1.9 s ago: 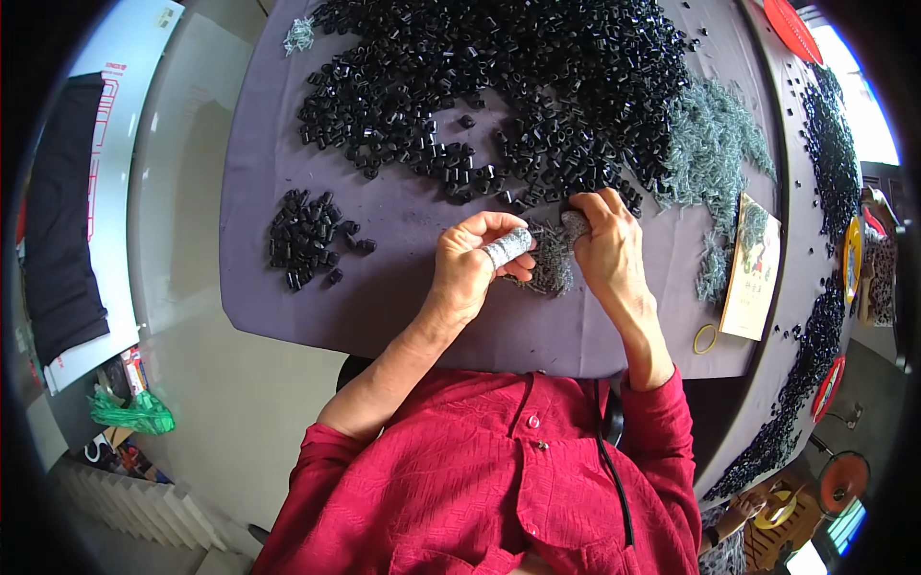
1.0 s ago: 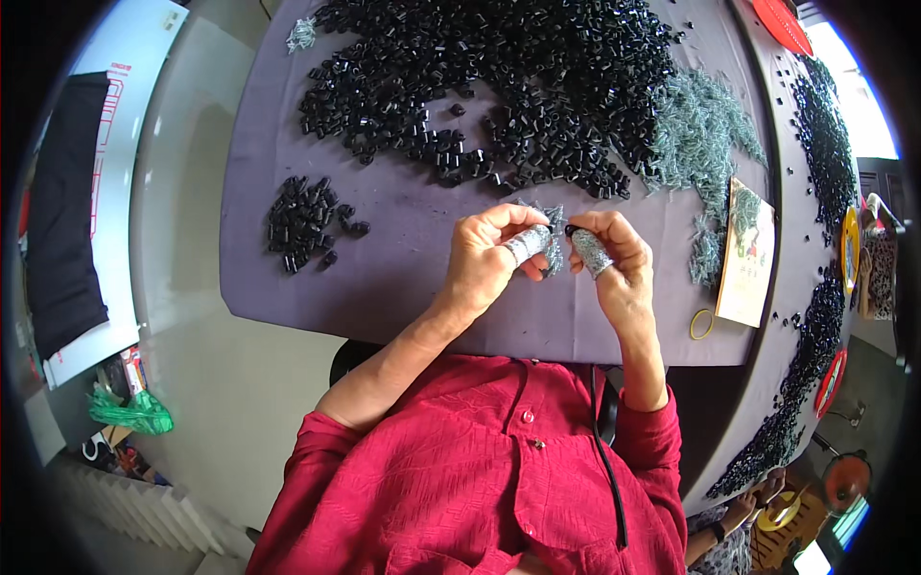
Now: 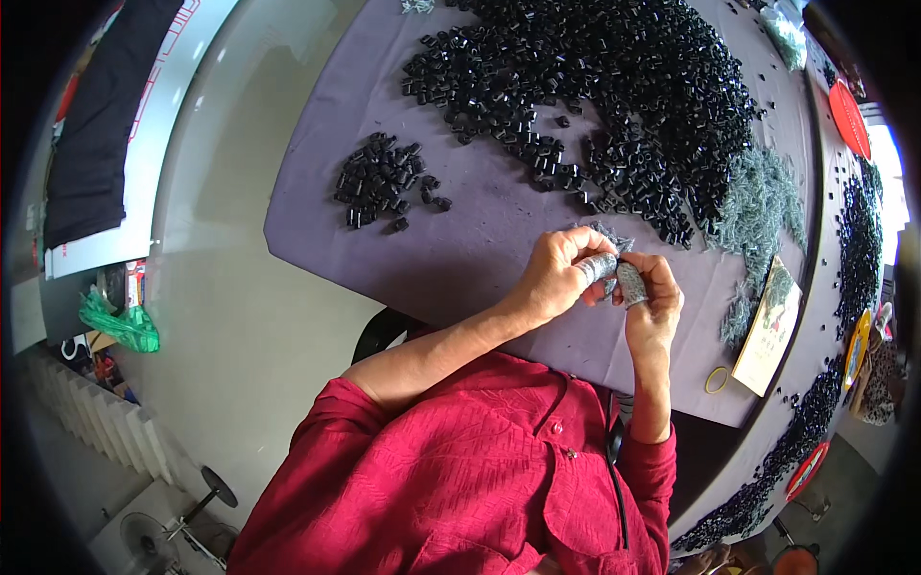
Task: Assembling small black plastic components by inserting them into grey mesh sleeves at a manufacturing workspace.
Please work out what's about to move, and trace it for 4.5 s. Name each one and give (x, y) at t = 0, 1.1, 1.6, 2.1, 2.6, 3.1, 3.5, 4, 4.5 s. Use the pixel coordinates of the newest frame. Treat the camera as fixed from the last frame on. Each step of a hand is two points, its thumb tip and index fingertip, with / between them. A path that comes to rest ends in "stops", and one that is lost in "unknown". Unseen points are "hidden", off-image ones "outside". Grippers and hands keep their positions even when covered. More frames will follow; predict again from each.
left hand: (608, 259)/(614, 258) (559, 304)/(559, 301) (554, 302)/(555, 305) (518, 274)/(531, 261) (427, 186)/(431, 178) (447, 185)/(451, 177) (503, 192)/(506, 185) (531, 112)/(520, 87) (561, 118)/(570, 108)
right hand: (627, 285)/(620, 259) (567, 323)/(563, 294) (581, 323)/(568, 304) (550, 305)/(542, 281) (637, 300)/(633, 274) (643, 275)/(635, 243) (635, 282)/(635, 257) (642, 286)/(644, 250) (649, 282)/(648, 248)

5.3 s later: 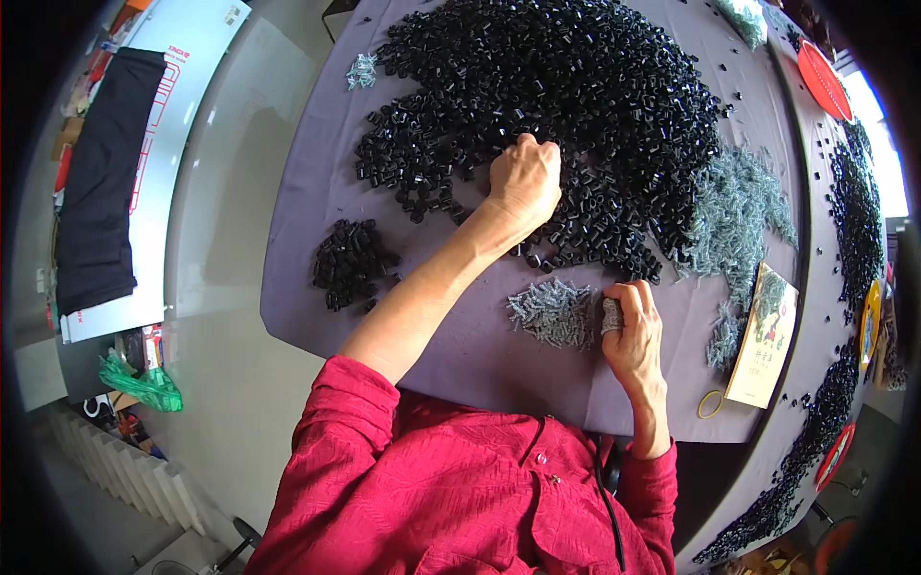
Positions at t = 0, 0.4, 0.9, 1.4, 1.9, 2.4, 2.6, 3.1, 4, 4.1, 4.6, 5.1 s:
small black plastic component: hidden hidden (577, 331) (569, 340) (565, 316) (559, 316) (559, 316) (578, 312) (576, 324) (576, 326) hidden hidden
small black plastic cap: hidden hidden hidden hidden hidden hidden hidden (602, 319) (581, 327) (581, 328) (568, 344) hidden
left hand: (535, 170)/(538, 168) (531, 179)/(539, 158) (561, 324)/(576, 314) (553, 332)/(565, 324) (550, 309)/(558, 306) (544, 311)/(554, 304) (546, 312)/(553, 304) (566, 311)/(573, 298) (562, 322)/(571, 312) (561, 326)/(573, 317) (557, 355)/(568, 337) (548, 365)/(547, 364)
right hand: (622, 326)/(613, 293) (626, 322)/(619, 295) (585, 352)/(588, 339) (579, 361)/(583, 346) (630, 311)/(627, 293) (637, 286)/(634, 258) (624, 285)/(625, 261) (610, 336)/(608, 320) (586, 342)/(583, 328) (585, 342)/(582, 328) (578, 364)/(575, 347) (552, 384)/(549, 363)

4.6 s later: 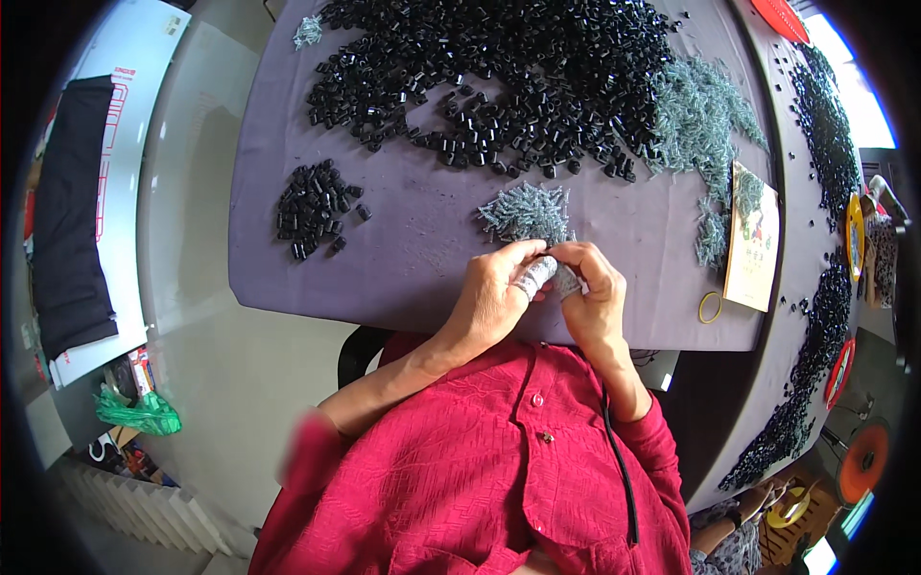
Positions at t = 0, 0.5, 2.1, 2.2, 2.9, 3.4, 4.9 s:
left hand: (540, 264)/(549, 245) (533, 280)/(532, 280) (382, 215)/(379, 204) (380, 216)/(376, 205) (386, 220)/(382, 203) (385, 152)/(378, 140) (472, 88)/(464, 61)
right hand: (564, 273)/(558, 252) (540, 301)/(534, 275) (596, 216)/(572, 195) (600, 217)/(574, 195) (612, 220)/(584, 194) (609, 225)/(589, 193) (613, 220)/(595, 192)

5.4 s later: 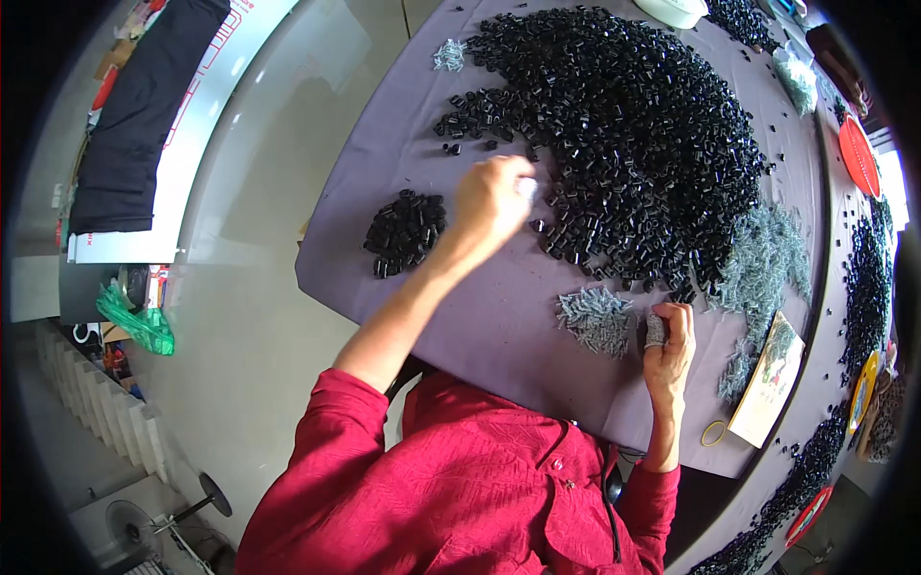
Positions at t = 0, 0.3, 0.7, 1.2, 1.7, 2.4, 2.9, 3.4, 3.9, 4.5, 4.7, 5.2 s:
left hand: (527, 180)/(528, 172) (444, 162)/(428, 138) (517, 172)/(498, 128) (621, 214)/(628, 191) (513, 182)/(514, 173) (553, 157)/(560, 148) (525, 196)/(535, 176) (583, 192)/(583, 176) (544, 172)/(548, 163) (564, 194)/(568, 186) (567, 188)/(571, 177) (570, 175)/(573, 165)

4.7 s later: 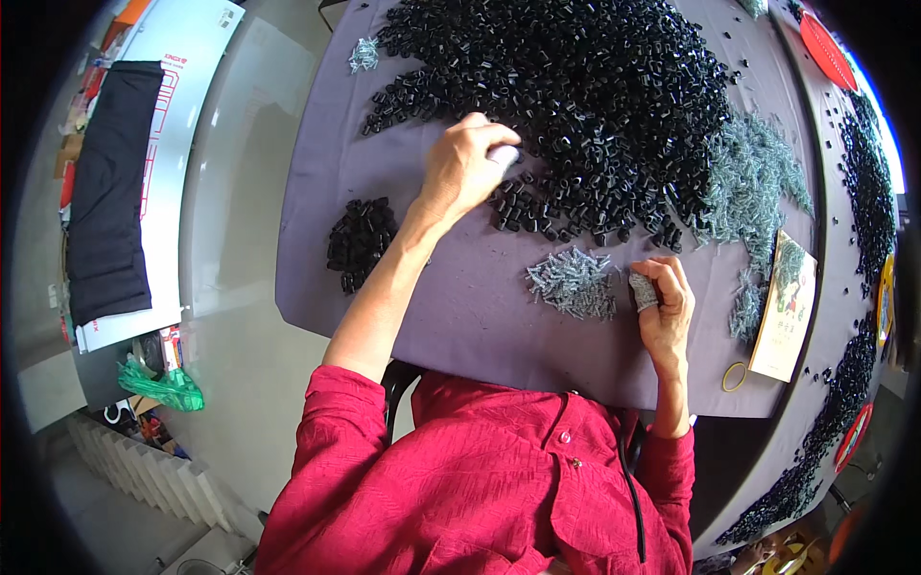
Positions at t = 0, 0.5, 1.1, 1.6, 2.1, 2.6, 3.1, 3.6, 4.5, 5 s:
left hand: (512, 152)/(513, 139) (514, 137)/(515, 126) (527, 154)/(531, 140) (521, 134)/(524, 123) (503, 142)/(505, 135) (544, 166)/(546, 148) (527, 131)/(512, 90) (535, 170)/(540, 162) (511, 125)/(516, 114) (548, 149)/(551, 141)

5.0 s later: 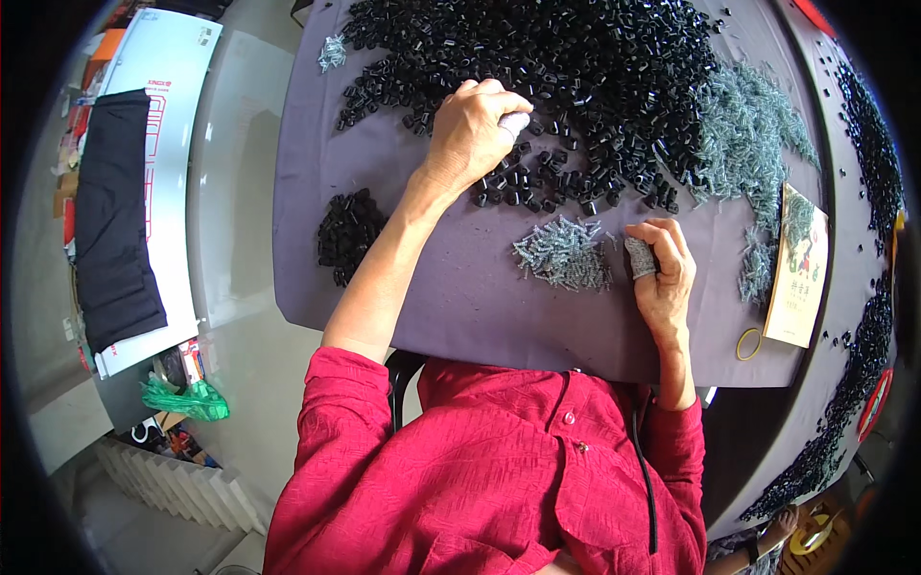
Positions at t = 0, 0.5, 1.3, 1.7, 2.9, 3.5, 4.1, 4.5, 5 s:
small black plastic component: hidden hidden hidden hidden hidden (611, 262) (595, 277) stops
left hand: (523, 118)/(526, 109) (511, 125)/(517, 113) (495, 151)/(500, 141) (512, 155)/(513, 144) (541, 176)/(545, 162) (588, 262)/(600, 246) (575, 275)/(586, 265) (575, 269)/(592, 256) (580, 271)/(591, 259)
right hand: (652, 267)/(634, 230) (651, 262)/(636, 227) (652, 252)/(639, 225) (650, 249)/(640, 226) (643, 251)/(645, 234) (617, 292)/(623, 267) (607, 297)/(613, 279) (607, 287)/(616, 276) (607, 289)/(614, 278)

